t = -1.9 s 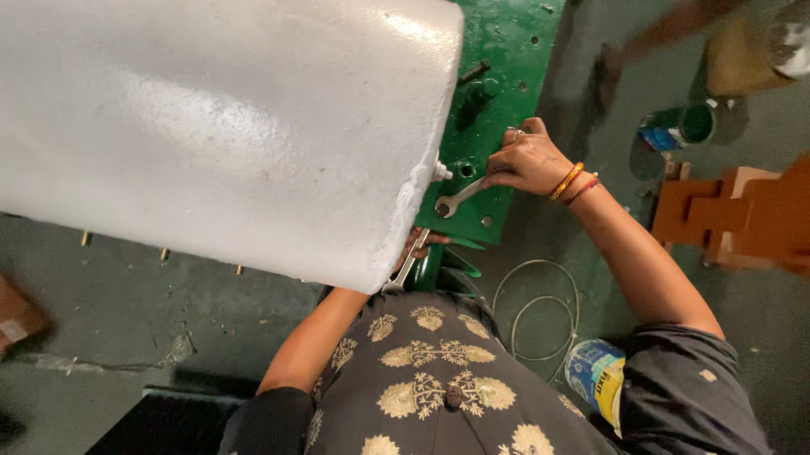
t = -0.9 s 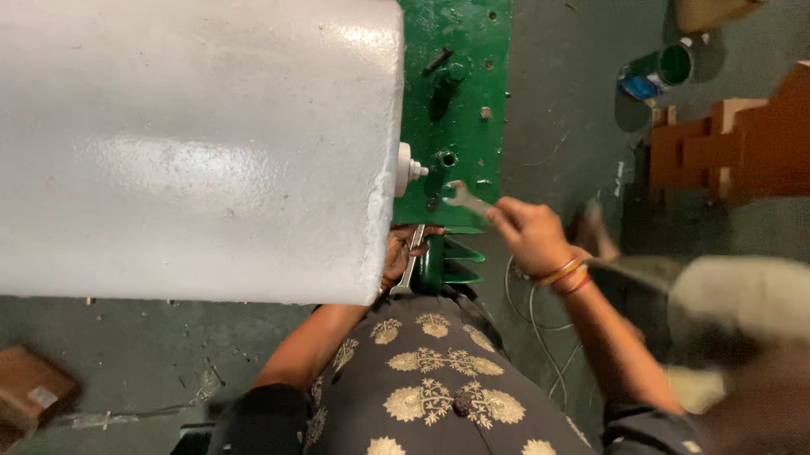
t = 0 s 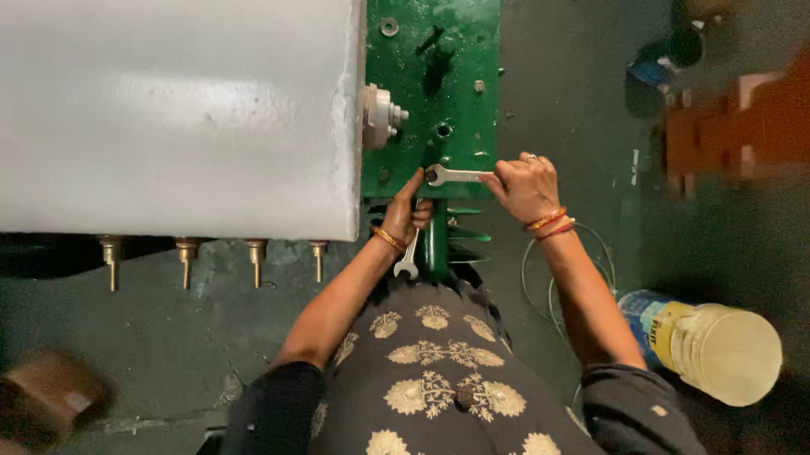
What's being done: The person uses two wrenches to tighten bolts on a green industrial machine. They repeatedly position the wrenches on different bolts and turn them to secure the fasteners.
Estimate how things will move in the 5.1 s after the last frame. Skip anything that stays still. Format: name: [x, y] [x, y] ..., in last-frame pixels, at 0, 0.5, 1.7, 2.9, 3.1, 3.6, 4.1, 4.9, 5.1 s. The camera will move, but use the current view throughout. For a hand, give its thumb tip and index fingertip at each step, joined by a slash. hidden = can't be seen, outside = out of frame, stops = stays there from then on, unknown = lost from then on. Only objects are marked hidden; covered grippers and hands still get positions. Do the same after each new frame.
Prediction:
silver open-end wrench: [471, 177] [462, 206] [457, 164] [462, 176] [464, 170] [465, 165] [483, 183] [438, 234] [437, 238]
silver open-end wrench: [414, 238] [414, 245] [397, 244] [407, 258] [404, 256] [401, 240] [414, 242] [415, 264] [413, 269]
dark hex bolt: [432, 176] [434, 179] [413, 168] [425, 193] [422, 186] [418, 157] [437, 166] [435, 195] [433, 199]
left hand: [419, 170]/[430, 186] [420, 180]/[429, 181] [409, 172]/[413, 184] [429, 201]/[426, 207] [426, 195]/[424, 197] [415, 165]/[413, 179] [407, 165]/[419, 195] [414, 191]/[427, 213] [413, 199]/[423, 220]
right hand: [478, 173]/[506, 181] [470, 217]/[493, 232] [459, 171]/[492, 165] [469, 178]/[500, 163] [472, 174]/[495, 162] [477, 160]/[499, 175] [491, 199]/[522, 197] [431, 263]/[429, 264] [433, 260]/[431, 272]

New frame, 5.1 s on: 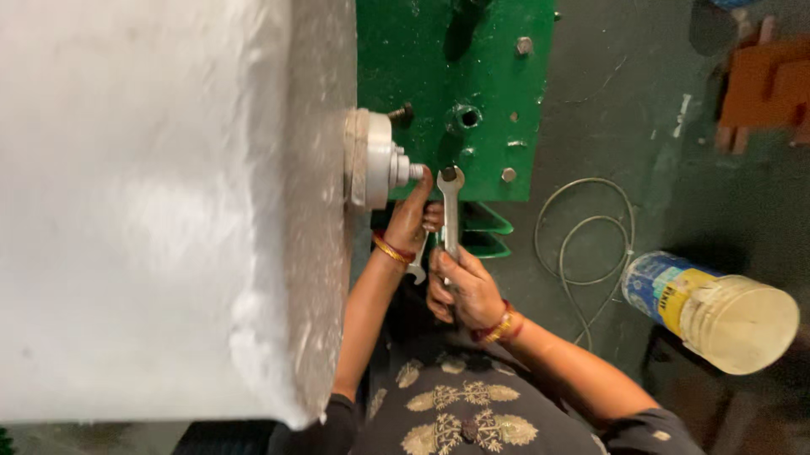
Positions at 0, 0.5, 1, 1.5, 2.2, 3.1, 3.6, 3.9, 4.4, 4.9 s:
silver open-end wrench: [451, 225] [447, 236] [416, 240] [419, 209] [499, 207] [447, 133] [483, 156] [497, 198] [435, 187] [372, 176]
silver open-end wrench: [421, 250] [417, 263] hidden hidden [379, 226] [359, 201] [368, 215] [382, 215] hidden hidden
dark hex bolt: [448, 174] [447, 185] [440, 191] [447, 163] hidden hidden hidden hidden hidden [443, 147]
left hand: [424, 170]/[435, 193] [438, 197]/[448, 202] [351, 320]/[355, 327] [407, 188]/[420, 193] [384, 180]/[388, 173] [340, 145]/[345, 137] [376, 137]/[378, 131] [397, 137]/[399, 131] [394, 147]/[396, 138] [375, 156]/[374, 144]
right hand: [445, 251]/[441, 265] [443, 254]/[448, 289] [420, 251]/[393, 288] [399, 229]/[385, 258] [464, 237]/[461, 224] [468, 146]/[469, 160] [485, 173]/[480, 186] [467, 224]/[472, 196] [331, 253]/[321, 246] [241, 223]/[230, 215]

